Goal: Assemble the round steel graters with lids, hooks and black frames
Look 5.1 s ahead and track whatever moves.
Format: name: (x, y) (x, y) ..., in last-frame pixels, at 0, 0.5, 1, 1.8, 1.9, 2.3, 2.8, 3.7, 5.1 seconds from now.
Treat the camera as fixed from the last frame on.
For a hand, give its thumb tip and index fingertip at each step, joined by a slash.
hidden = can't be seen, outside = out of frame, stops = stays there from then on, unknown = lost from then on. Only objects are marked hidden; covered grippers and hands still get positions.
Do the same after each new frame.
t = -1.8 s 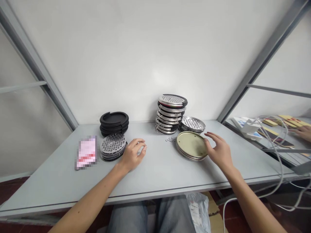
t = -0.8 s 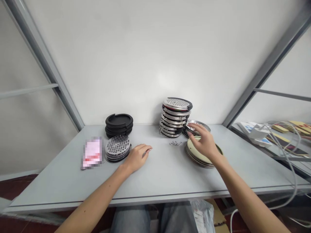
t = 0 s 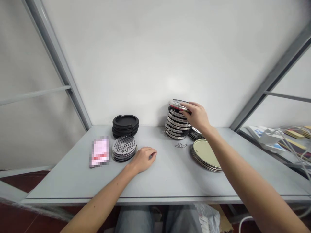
perforated steel lid: (180, 105) (178, 110) (160, 149) (162, 144) (161, 145) (162, 138) (161, 143) (158, 152) (158, 152)
black round frame with hook: (182, 108) (181, 108) (162, 148) (163, 146) (164, 147) (169, 143) (195, 131) (169, 141) (131, 119)
gold-rimmed tray with grater disc: (180, 108) hidden hidden (163, 150) (163, 149) (161, 142) (162, 147) hidden hidden
left hand: (155, 154)/(158, 155) (154, 151)/(157, 150) (159, 158)/(158, 143) (155, 152)/(159, 145) (155, 152)/(159, 145) (150, 146)/(152, 138) (152, 150)/(157, 143) (153, 152)/(154, 154) (119, 122)/(118, 118)
right hand: (182, 110)/(180, 104) (183, 125)/(177, 114) (165, 161)/(159, 154) (172, 151)/(169, 142) (173, 151)/(170, 142) (182, 145)/(181, 136) (210, 137)/(211, 129) (179, 148)/(181, 141) (141, 121)/(134, 119)

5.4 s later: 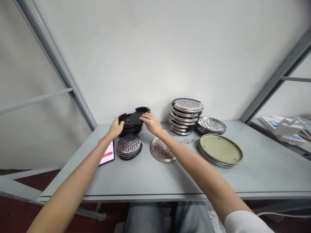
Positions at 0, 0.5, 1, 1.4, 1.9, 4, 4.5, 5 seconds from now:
right hand: (145, 121)/(138, 120) (142, 123)/(140, 113) (139, 123)/(139, 115) (138, 117)/(139, 112) (138, 119)/(139, 113) (141, 118)/(137, 120) (140, 117)/(139, 115) (142, 116)/(140, 116)

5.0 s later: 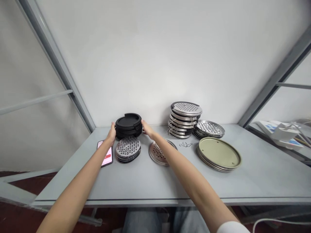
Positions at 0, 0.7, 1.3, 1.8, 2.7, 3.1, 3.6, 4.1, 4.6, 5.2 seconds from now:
perforated steel lid: (161, 152) (166, 152) (165, 150) (165, 143) (168, 133) (283, 103) (215, 121) (210, 125) stops
left hand: (113, 122)/(121, 124) (170, 166)/(165, 142) (168, 168)/(163, 143) (167, 154)/(164, 140) (151, 140)/(156, 132) (158, 144)/(165, 144) (169, 161)/(169, 148) (168, 159)/(169, 147) (169, 165)/(167, 145) (166, 165)/(160, 142)
right hand: (142, 119)/(139, 118) (171, 137)/(168, 139) (167, 141)/(164, 140) (175, 134)/(167, 133) (185, 132)/(183, 128) (263, 121)/(266, 123) (225, 126)/(228, 126) (224, 127)/(225, 128) (239, 125)/(236, 121) (170, 140)/(165, 140)

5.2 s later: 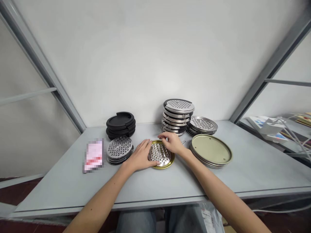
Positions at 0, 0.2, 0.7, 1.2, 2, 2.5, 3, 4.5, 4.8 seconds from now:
gold-rimmed tray with grater disc: (161, 155) (161, 153) (159, 152) (159, 151) (159, 150) (158, 149) (160, 163) stops
left hand: (159, 165)/(154, 141) (160, 167)/(155, 141) (158, 169)/(152, 140) (158, 162)/(152, 140) (149, 152)/(151, 141) (148, 152)/(150, 140) (146, 154)/(157, 146) (153, 153)/(158, 148) (153, 153)/(158, 148)
right hand: (163, 138)/(158, 139) (164, 141)/(160, 141) (160, 144)/(157, 143) (162, 138)/(159, 136) (159, 160)/(153, 150) (159, 160)/(155, 151) (164, 145)/(162, 145) (164, 151)/(162, 150) (164, 151)/(162, 151)

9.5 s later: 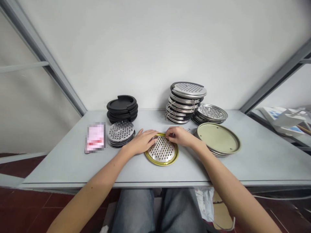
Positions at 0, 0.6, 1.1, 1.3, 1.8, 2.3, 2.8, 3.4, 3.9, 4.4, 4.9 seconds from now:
right hand: (168, 138)/(166, 139) (168, 138)/(165, 138) (169, 139)/(167, 141) (169, 139)/(168, 141) (170, 139)/(168, 141) (167, 139)/(165, 140) (167, 138)/(166, 139) (169, 138)/(167, 140) (169, 133)/(165, 131) (167, 136)/(167, 137) (168, 135)/(168, 137)

